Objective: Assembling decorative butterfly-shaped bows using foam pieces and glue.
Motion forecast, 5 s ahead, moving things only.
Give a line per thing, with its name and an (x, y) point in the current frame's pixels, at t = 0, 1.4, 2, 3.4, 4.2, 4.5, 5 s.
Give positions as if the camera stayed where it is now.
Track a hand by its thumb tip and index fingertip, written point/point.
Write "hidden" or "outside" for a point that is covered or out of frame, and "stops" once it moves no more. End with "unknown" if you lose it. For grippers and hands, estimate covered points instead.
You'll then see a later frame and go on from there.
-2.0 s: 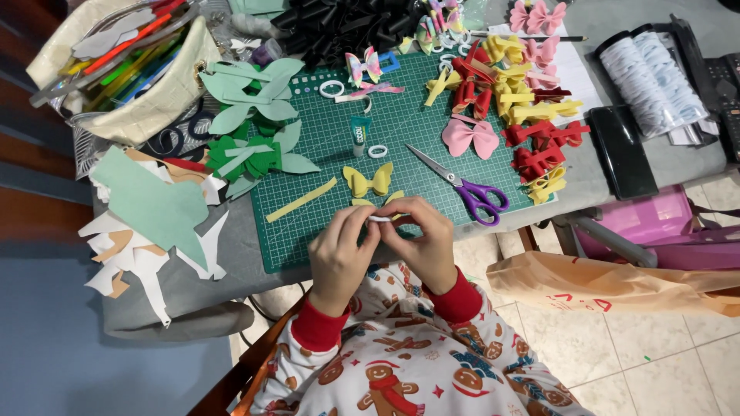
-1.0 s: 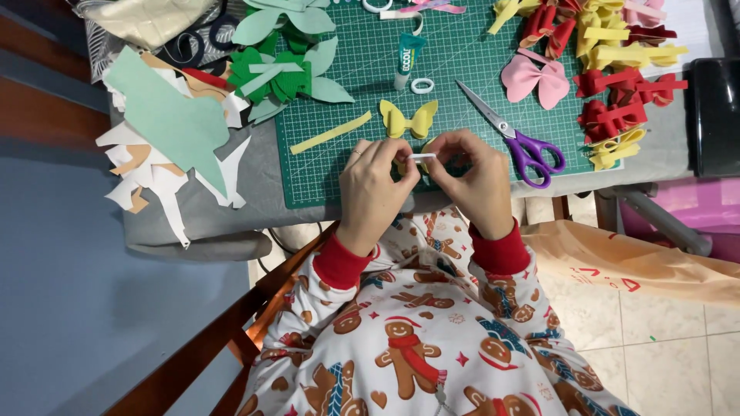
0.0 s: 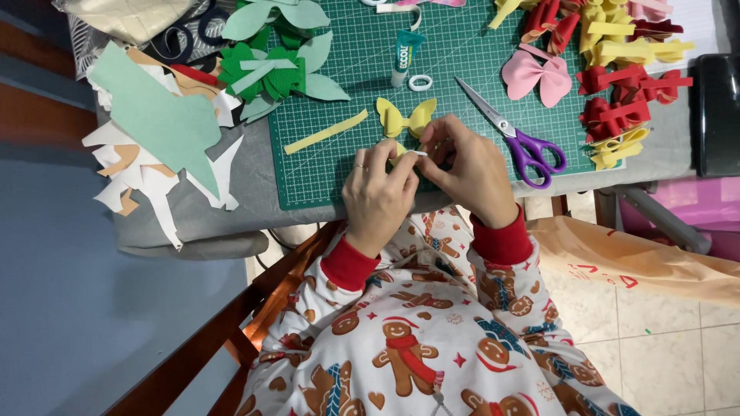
white elastic hair tie: (419, 154) (418, 153) (417, 146) (412, 152) (407, 152) stops
yellow foam butterfly bow: (406, 154) (423, 158) (424, 155) (425, 161) stops
left hand: (405, 167)/(411, 157) (407, 180)/(411, 156) (414, 183)/(409, 149) (413, 203)/(408, 154) (412, 200)/(407, 158) (409, 201)/(399, 155) (419, 194)/(403, 151)
right hand: (419, 159)/(430, 138) (436, 174)/(428, 156) (426, 211)/(425, 146) (426, 211)/(420, 151) stops

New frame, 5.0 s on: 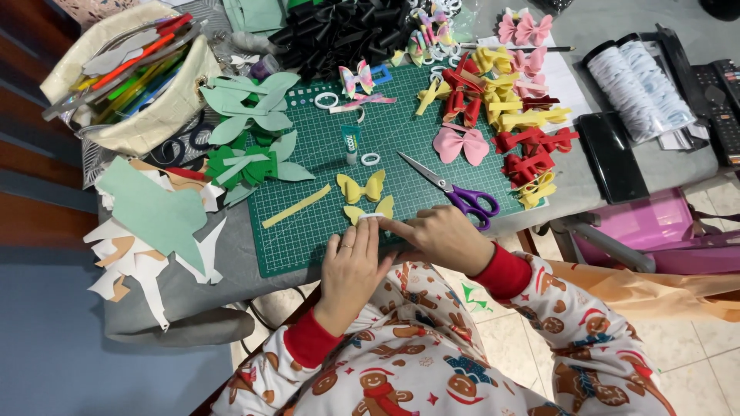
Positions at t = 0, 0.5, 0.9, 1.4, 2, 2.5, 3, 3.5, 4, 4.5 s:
yellow foam butterfly bow: (369, 213) (373, 213) (375, 214) (375, 209) (385, 211) (384, 210) (385, 208) (384, 209) (382, 207) (380, 204)
left hand: (391, 252)/(370, 218) (398, 253)/(375, 217) (400, 252)/(378, 215) (399, 246)/(376, 210) (406, 249)/(384, 211) (408, 250)/(386, 213) (406, 248)/(386, 212) (404, 246)/(385, 211) (402, 244)/(385, 210) (396, 240)/(384, 218)
right hand: (396, 266)/(378, 215) (407, 261)/(392, 220) (576, 274)/(592, 247) (576, 228)/(591, 203) (531, 184)/(540, 170) (560, 194)/(572, 181) (574, 216)/(586, 206) (568, 226)/(584, 210) (519, 239)/(532, 224) (394, 232)/(390, 217)

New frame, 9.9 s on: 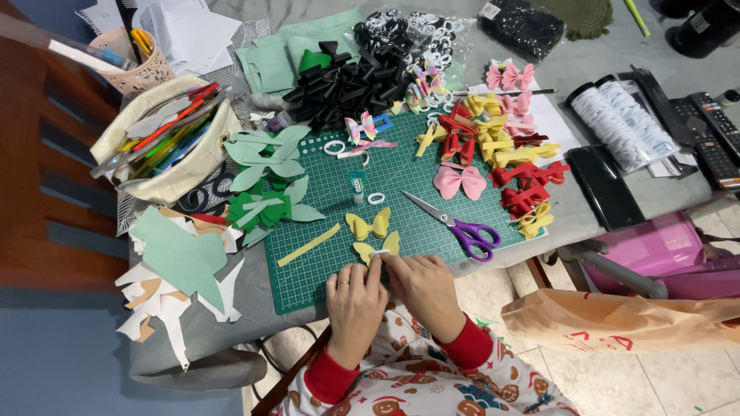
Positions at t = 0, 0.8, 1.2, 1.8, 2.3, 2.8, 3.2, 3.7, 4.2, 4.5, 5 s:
yellow foam strip: (309, 246) (309, 246) (309, 246) (309, 246) (309, 246) (309, 246) (309, 246) (309, 246) (309, 246) (319, 243) (337, 266)
left hand: (377, 281)/(375, 256) (376, 281)/(375, 255) (375, 281)/(374, 256) (373, 281)/(373, 258) (373, 282)/(374, 260) (370, 284)/(373, 261) (366, 284)/(370, 262) (374, 284)/(373, 263) (339, 269)/(328, 256) (333, 242)/(320, 231) (349, 245)/(346, 238)
right hand: (390, 271)/(384, 255) (390, 270)/(384, 256) (393, 272)/(384, 256) (396, 275)/(383, 255) (400, 275)/(382, 257) (399, 275)/(384, 259) (395, 276)/(381, 260) (387, 264)/(389, 258) (409, 256)/(416, 249) (418, 259)/(422, 252) (399, 242)/(401, 235)

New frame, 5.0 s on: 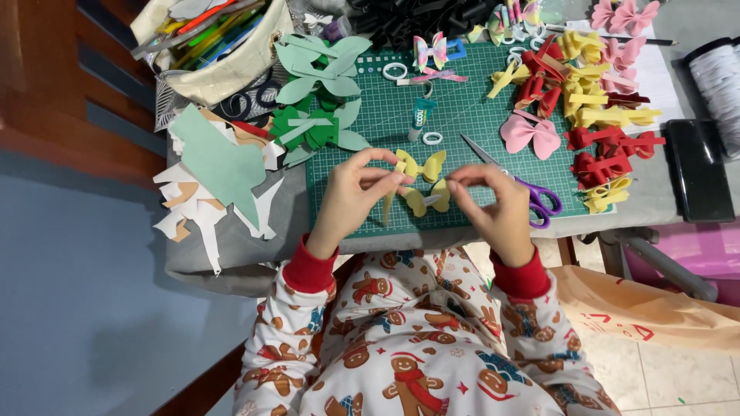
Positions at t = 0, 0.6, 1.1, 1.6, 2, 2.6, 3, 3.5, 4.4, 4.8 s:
yellow foam strip: (390, 200) (391, 177) (402, 188) (419, 203) (438, 206) stops
teal glue tube: (421, 113) (421, 111) (495, 113) (503, 146) (504, 151) (507, 179) (500, 185) (500, 190) (509, 194) (504, 194)
left hand: (397, 175)/(394, 167) (423, 139)/(407, 125) (404, 123)/(402, 109) (418, 186)/(424, 180) (435, 187)/(442, 183) (439, 194)/(442, 191) (440, 196)/(441, 190) stops
right hand: (454, 183)/(458, 175) (422, 105)/(429, 95) (529, 96)/(514, 96) (538, 133)/(515, 134) (531, 141)/(518, 134) (526, 177)/(528, 174) (517, 187)/(521, 183) (512, 194)/(522, 186) (523, 201)/(534, 189) (516, 198)/(528, 188)

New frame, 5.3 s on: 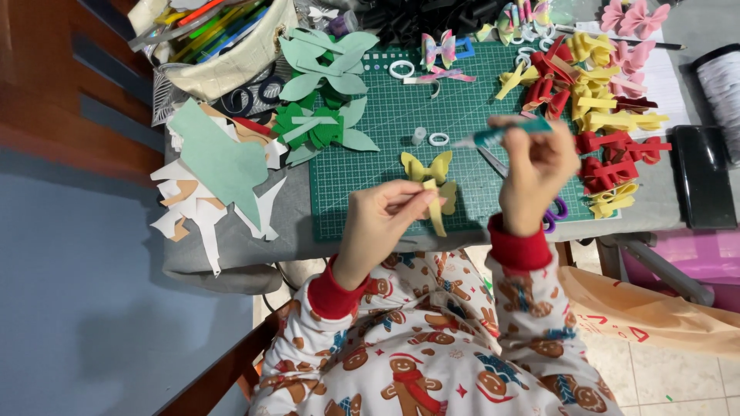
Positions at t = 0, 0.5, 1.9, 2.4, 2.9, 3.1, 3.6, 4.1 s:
white elastic hair tie: hidden (437, 203) (432, 204) (457, 211) (451, 207) (451, 204) (459, 202) (460, 202)
yellow foam butterfly bow: (438, 200) (438, 200) (434, 201) (453, 206) (451, 199) (453, 196) stops
yellow foam strip: (436, 209) (411, 218) (477, 186) (490, 185) (502, 175) (517, 190) (489, 209) (487, 209)
teal glue tube: (505, 133) (436, 112) (430, 119) stops
left hand: (429, 197)/(431, 190) (403, 202)/(404, 200) (429, 210)/(425, 196) (451, 229)/(448, 198) (441, 211)/(452, 201) (442, 208)/(453, 195) (448, 207)/(449, 190) (449, 206)/(450, 189)
right hand: (511, 129)/(517, 133) (439, 114)/(442, 105) (485, 196)/(484, 188) (475, 200)/(491, 179) (497, 187)/(507, 177) (514, 198)/(529, 191) (481, 209)/(490, 201) (471, 208)/(492, 191)

